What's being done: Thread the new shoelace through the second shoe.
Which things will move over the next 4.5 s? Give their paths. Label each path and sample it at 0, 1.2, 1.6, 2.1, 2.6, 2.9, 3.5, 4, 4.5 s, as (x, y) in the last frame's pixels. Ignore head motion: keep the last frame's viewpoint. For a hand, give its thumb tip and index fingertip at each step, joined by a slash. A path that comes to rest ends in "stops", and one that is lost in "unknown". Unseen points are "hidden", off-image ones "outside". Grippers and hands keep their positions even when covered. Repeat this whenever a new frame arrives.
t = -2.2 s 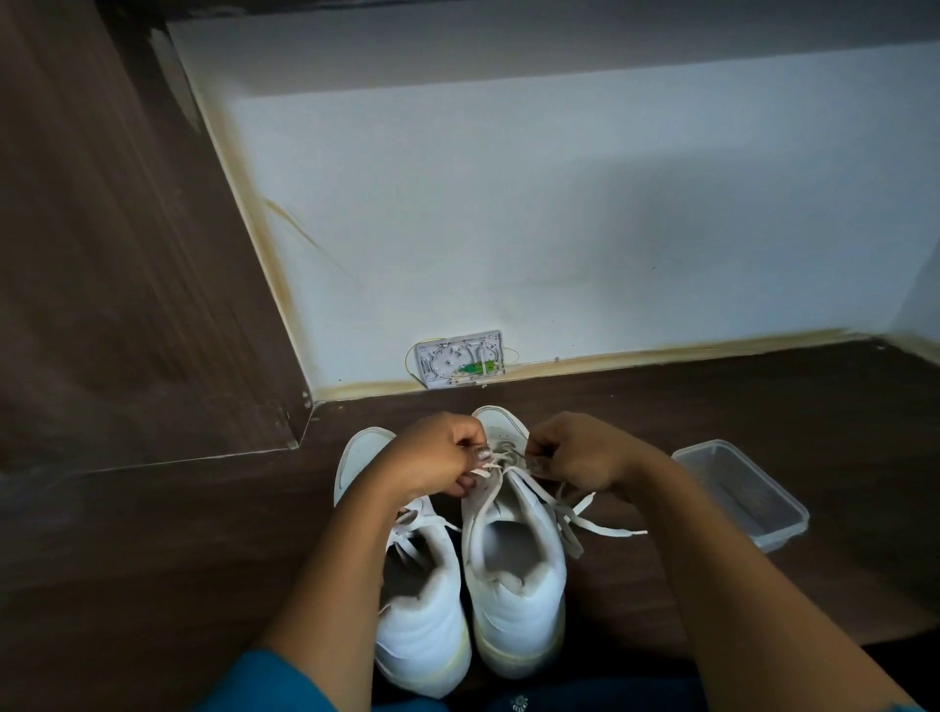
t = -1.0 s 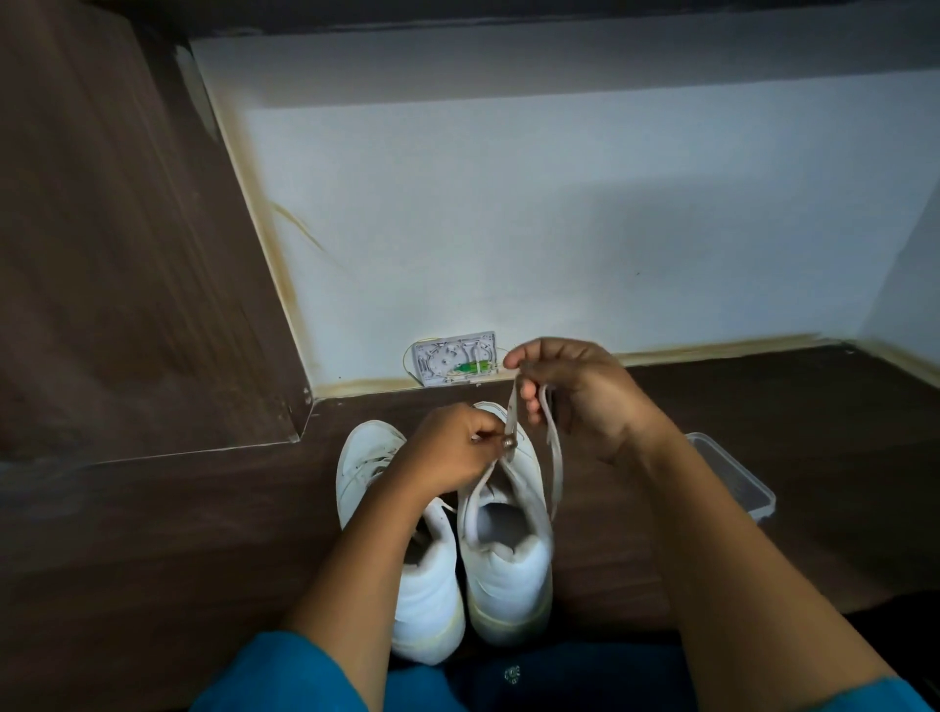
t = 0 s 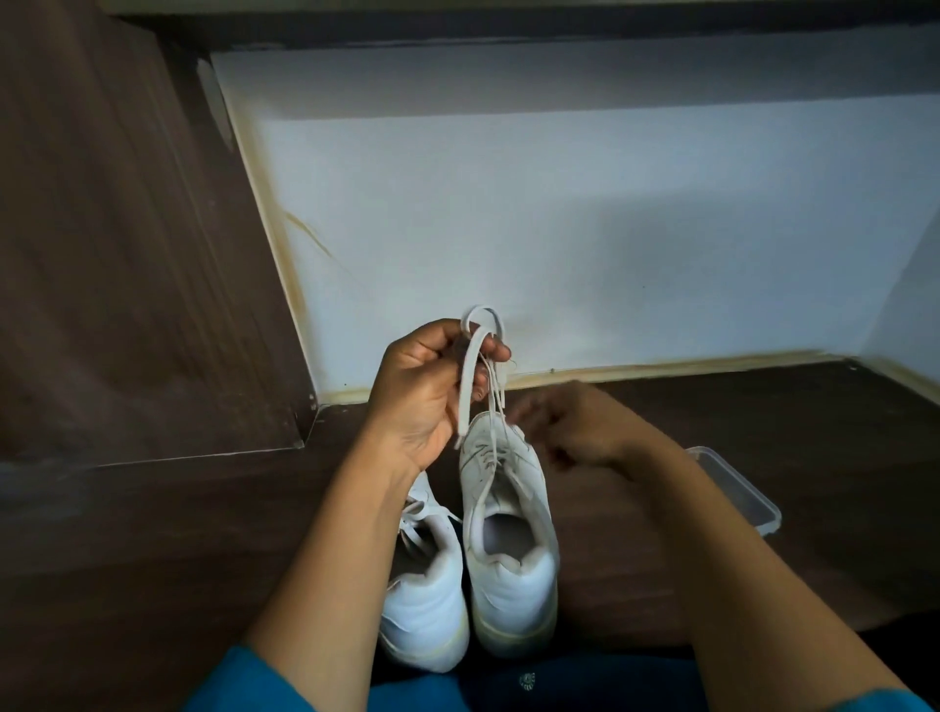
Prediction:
white shoelace: (488, 379) (510, 472) (501, 474) (493, 468) (496, 467) (491, 472) (492, 491) (510, 466) (500, 466)
left hand: (481, 352)/(499, 354) (492, 500)/(482, 481) (480, 518)/(479, 469) (459, 459)/(466, 453) (469, 471)/(457, 454) (467, 485)/(474, 459) (479, 507)/(496, 471) (491, 481)/(496, 473) (492, 507)/(524, 493)
right hand: (536, 432)/(508, 428) (523, 346)/(514, 356) (495, 419)/(503, 414) (498, 435)/(486, 414) (503, 459)/(520, 407) (502, 494)/(509, 482) (501, 507)/(492, 503) (588, 398)/(570, 414) (549, 317)/(544, 327)

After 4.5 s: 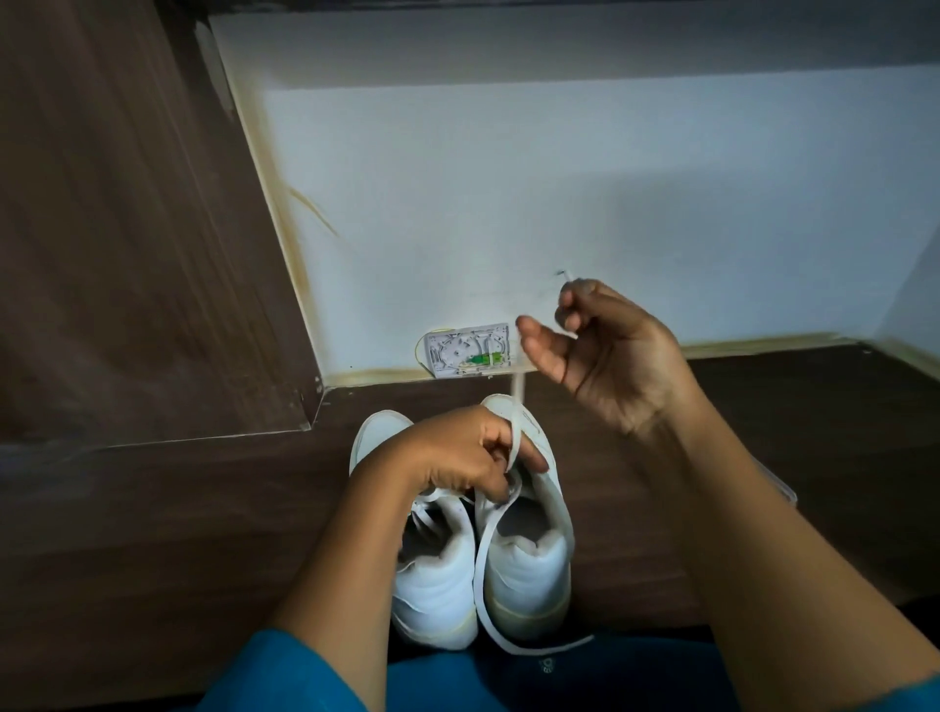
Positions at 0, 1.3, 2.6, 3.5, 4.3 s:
white sneaker: (524, 520) (508, 514) (506, 523) (507, 503) (511, 503)
white shoelace: (514, 448) (485, 447) (478, 439) (503, 361) (506, 401)
left hand: (504, 489)/(536, 475) (496, 449)/(476, 436) (475, 455)/(462, 435) (479, 345)/(490, 367) (495, 460)/(505, 458)
right hand: (568, 294)/(563, 303) (504, 441)/(511, 434) (505, 463)/(499, 446) (577, 387)/(578, 407) (527, 437)/(529, 438)

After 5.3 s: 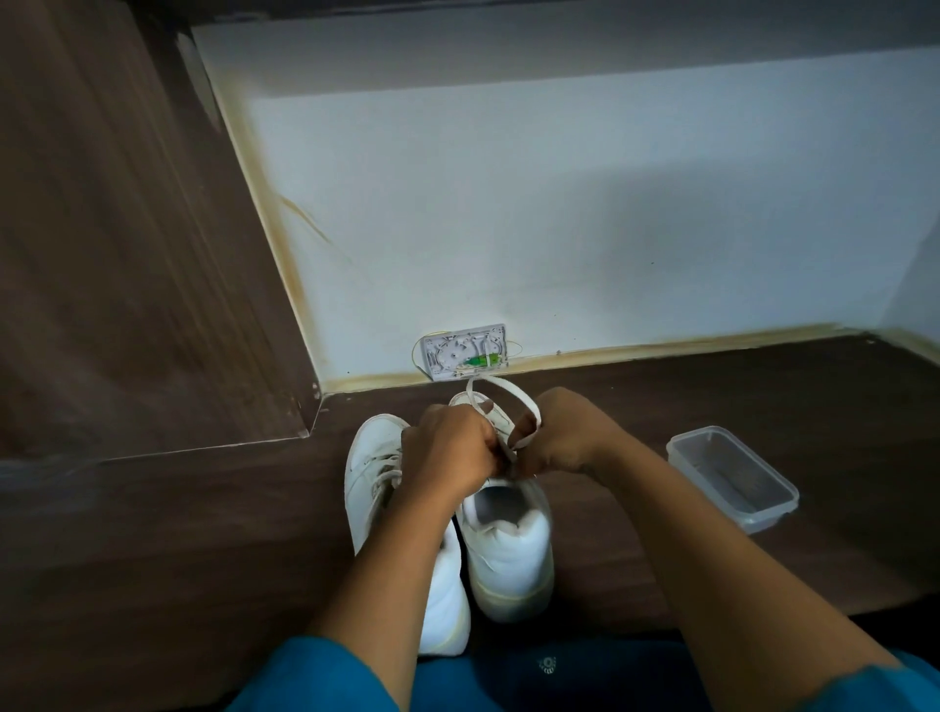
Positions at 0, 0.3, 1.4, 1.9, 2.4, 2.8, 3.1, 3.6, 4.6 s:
white shoelace: (508, 414) (512, 417) (478, 436) (481, 463) (461, 442) (464, 420) (470, 380) (479, 351) (482, 332)
left hand: (493, 460)/(493, 455) (497, 453)/(493, 465) (498, 409)/(496, 440) (482, 488)/(475, 442) (474, 386)/(472, 412) (450, 320)/(447, 346) (445, 281)/(456, 264) (480, 209)/(483, 193) (500, 217)/(500, 191)
right hand: (519, 476)/(517, 457) (512, 477)/(518, 433) (504, 470)/(499, 436) (485, 492)/(474, 444) (500, 436)/(482, 434) (459, 481)/(446, 484) (496, 310)/(486, 339) (502, 209)/(479, 227) (491, 196)/(473, 207)

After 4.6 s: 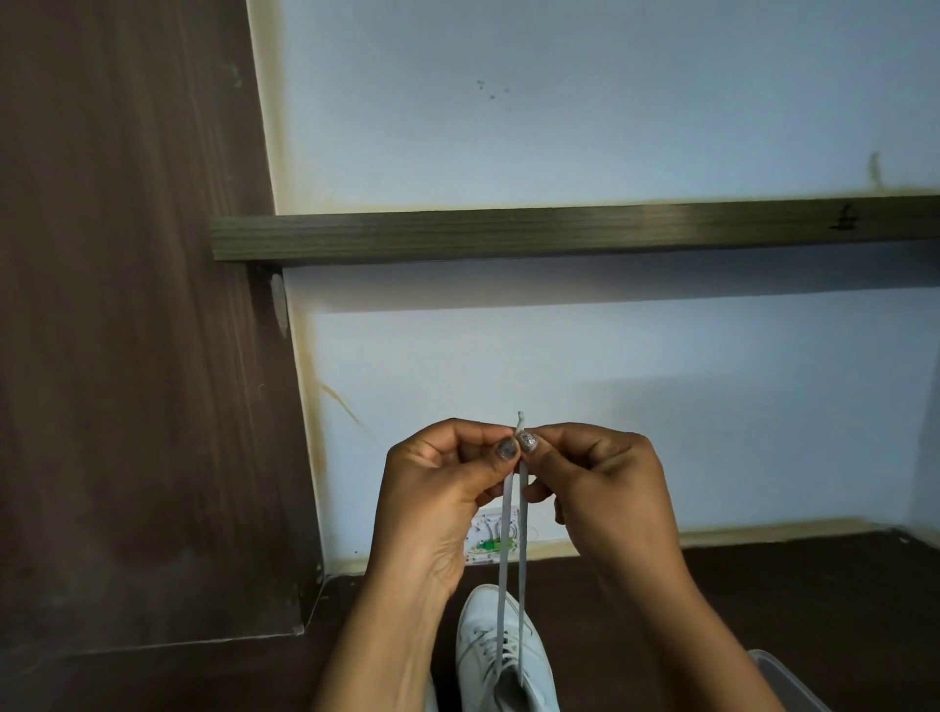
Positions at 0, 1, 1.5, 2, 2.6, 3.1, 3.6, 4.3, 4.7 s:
white shoelace: (513, 565) (503, 616) (500, 624) (503, 612) (511, 632) (507, 660) (504, 660) (503, 645) (503, 639)
left hand: (527, 451)/(529, 437) (532, 497)/(522, 492) (513, 476)/(517, 461) (492, 465)/(485, 455) (416, 544)/(410, 557) (505, 656)/(502, 652) (470, 665)/(479, 663) (504, 633)/(508, 621) (500, 631)/(503, 603)
right hand: (519, 433)/(506, 450) (525, 457)/(522, 474) (523, 518)/(519, 530) (511, 465)/(512, 511) (643, 533)/(621, 550) (532, 676)/(513, 665) (549, 651)/(544, 664) (508, 640)/(492, 617) (503, 627)/(500, 615)

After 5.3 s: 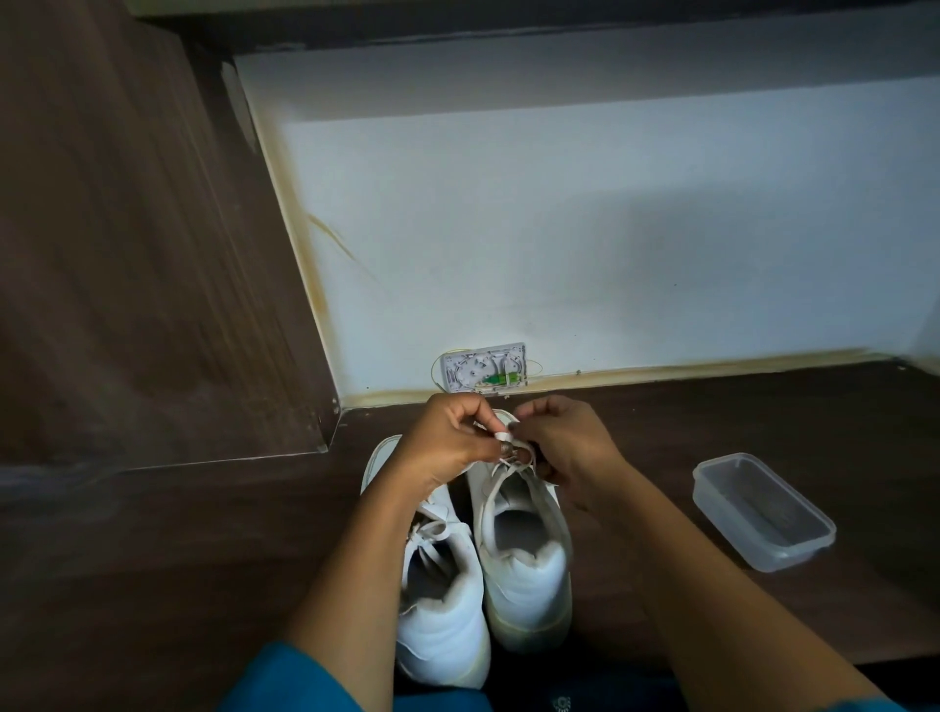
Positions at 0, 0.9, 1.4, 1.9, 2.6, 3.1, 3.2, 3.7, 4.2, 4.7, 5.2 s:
left hand: (504, 453)/(501, 437) (480, 448)/(489, 435) (440, 458)/(466, 444) (484, 446)/(493, 435) (488, 473)/(509, 434) (490, 488)/(518, 463) (503, 478)/(506, 463) (448, 458)/(431, 458) (419, 513)/(428, 464) (433, 516)/(425, 520) (420, 534)/(429, 520)
right hand: (511, 433)/(516, 427) (511, 441)/(521, 438) (551, 461)/(549, 465) (544, 453)/(537, 451) (562, 441)/(550, 437) (548, 449)/(536, 443) (544, 453)/(531, 448) (516, 461)/(536, 454) (535, 499)/(521, 452) (519, 525)/(541, 485) (518, 522)/(524, 486)

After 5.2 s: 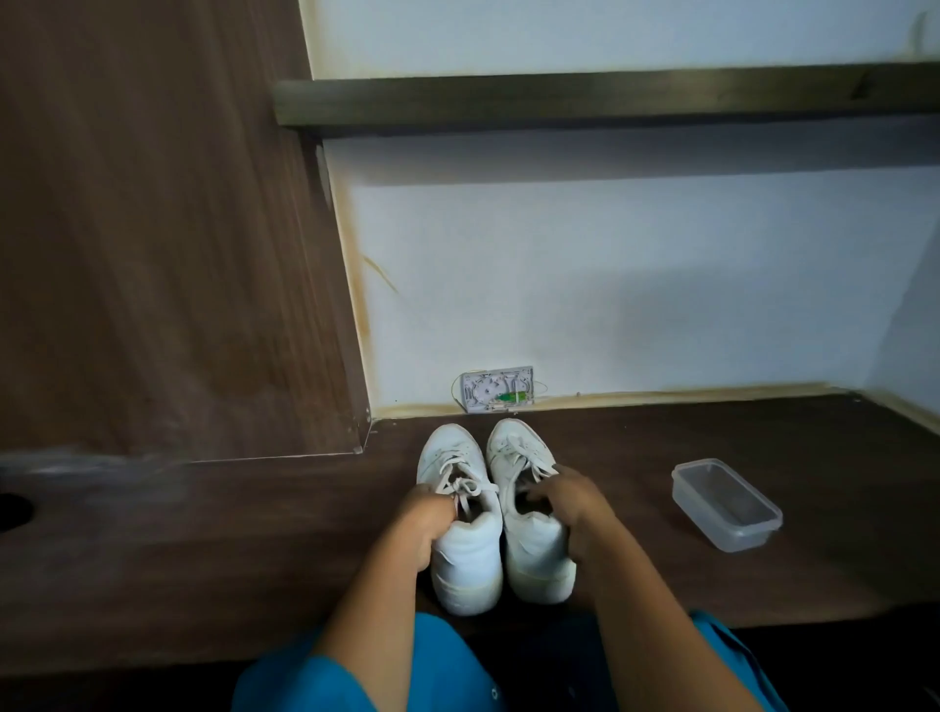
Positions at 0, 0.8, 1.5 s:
white sneaker: (530, 508) (622, 465) outside
white sneaker: (460, 514) (537, 455) outside
white shoelace: (523, 458) (625, 411) outside
left hand: (451, 509)/(455, 501) (516, 473)/(515, 423) outside
right hand: (529, 502)/(533, 477) (646, 486)/(643, 430) outside

